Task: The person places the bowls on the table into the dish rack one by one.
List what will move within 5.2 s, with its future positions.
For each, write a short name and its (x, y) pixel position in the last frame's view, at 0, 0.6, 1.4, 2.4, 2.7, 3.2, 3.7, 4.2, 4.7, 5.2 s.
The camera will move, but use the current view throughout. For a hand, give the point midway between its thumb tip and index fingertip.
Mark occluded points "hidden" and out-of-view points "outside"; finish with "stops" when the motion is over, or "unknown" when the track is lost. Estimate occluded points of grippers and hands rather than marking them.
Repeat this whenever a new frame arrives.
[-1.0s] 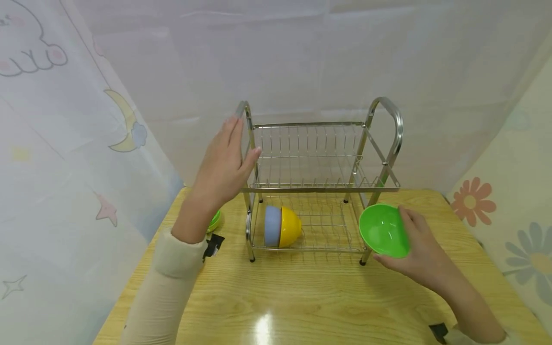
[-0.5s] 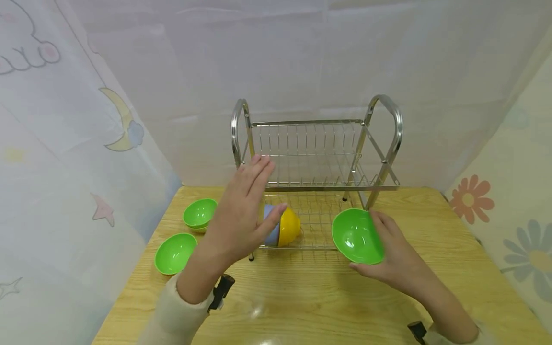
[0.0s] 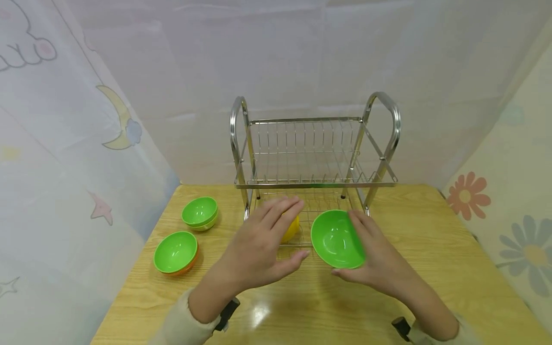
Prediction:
green plastic bowl: (338, 240) (324, 244) (311, 244) (319, 237) (323, 238) (325, 238) (327, 232) (324, 225) (314, 223) (306, 222)
left hand: (312, 229) (313, 244) (312, 246) (324, 241) (327, 241) (327, 240) (314, 234) (293, 202) (267, 150) (259, 124)
right hand: (346, 241) (331, 246) (319, 246) (331, 218) (332, 220) (332, 219) (331, 213) (323, 206) (309, 206) (300, 207)

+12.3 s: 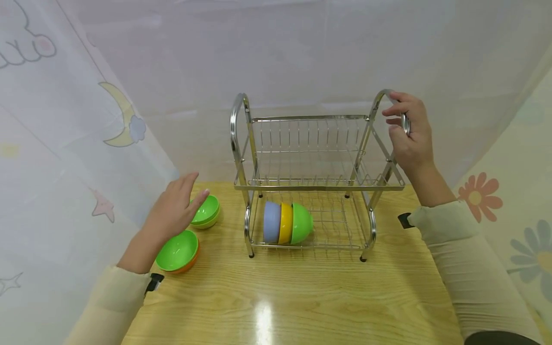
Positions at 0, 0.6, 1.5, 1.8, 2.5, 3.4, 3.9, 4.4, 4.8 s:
green plastic bowl: (178, 251) (178, 251) (178, 251) (178, 251) (180, 249) (181, 248) (181, 249) (180, 247) (186, 242)
left hand: (207, 181) (198, 207) (192, 231) (191, 239) (186, 250) (183, 252) (182, 251) (182, 248) (188, 243)

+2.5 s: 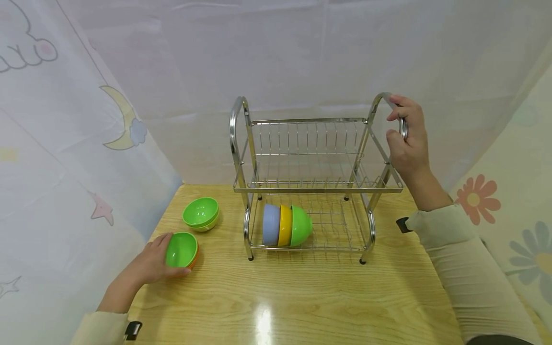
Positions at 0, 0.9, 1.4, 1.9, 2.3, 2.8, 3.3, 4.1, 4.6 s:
green plastic bowl: (179, 251) (180, 250) (180, 251) (179, 249) (186, 244) (195, 240) (204, 240) (218, 240) (234, 238)
left hand: (185, 253) (182, 254) (182, 253) (182, 251) (188, 245) (197, 241) (204, 240) (220, 240) (237, 239)
right hand: (400, 125) (399, 124) (399, 125) (400, 125) (401, 125) (400, 125) (400, 124) (396, 120) (414, 144)

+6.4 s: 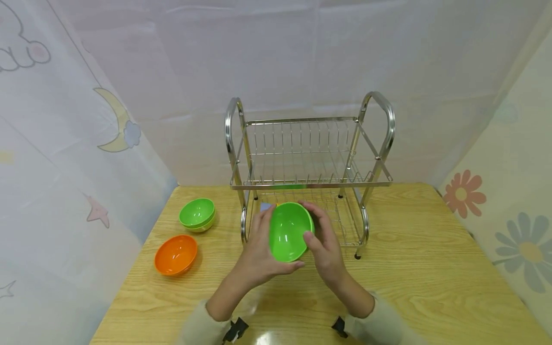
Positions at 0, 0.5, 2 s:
green plastic bowl: (291, 232) (297, 233) (333, 224)
left hand: (295, 234) (305, 235) (247, 196)
right hand: (309, 219) (308, 218) (334, 209)

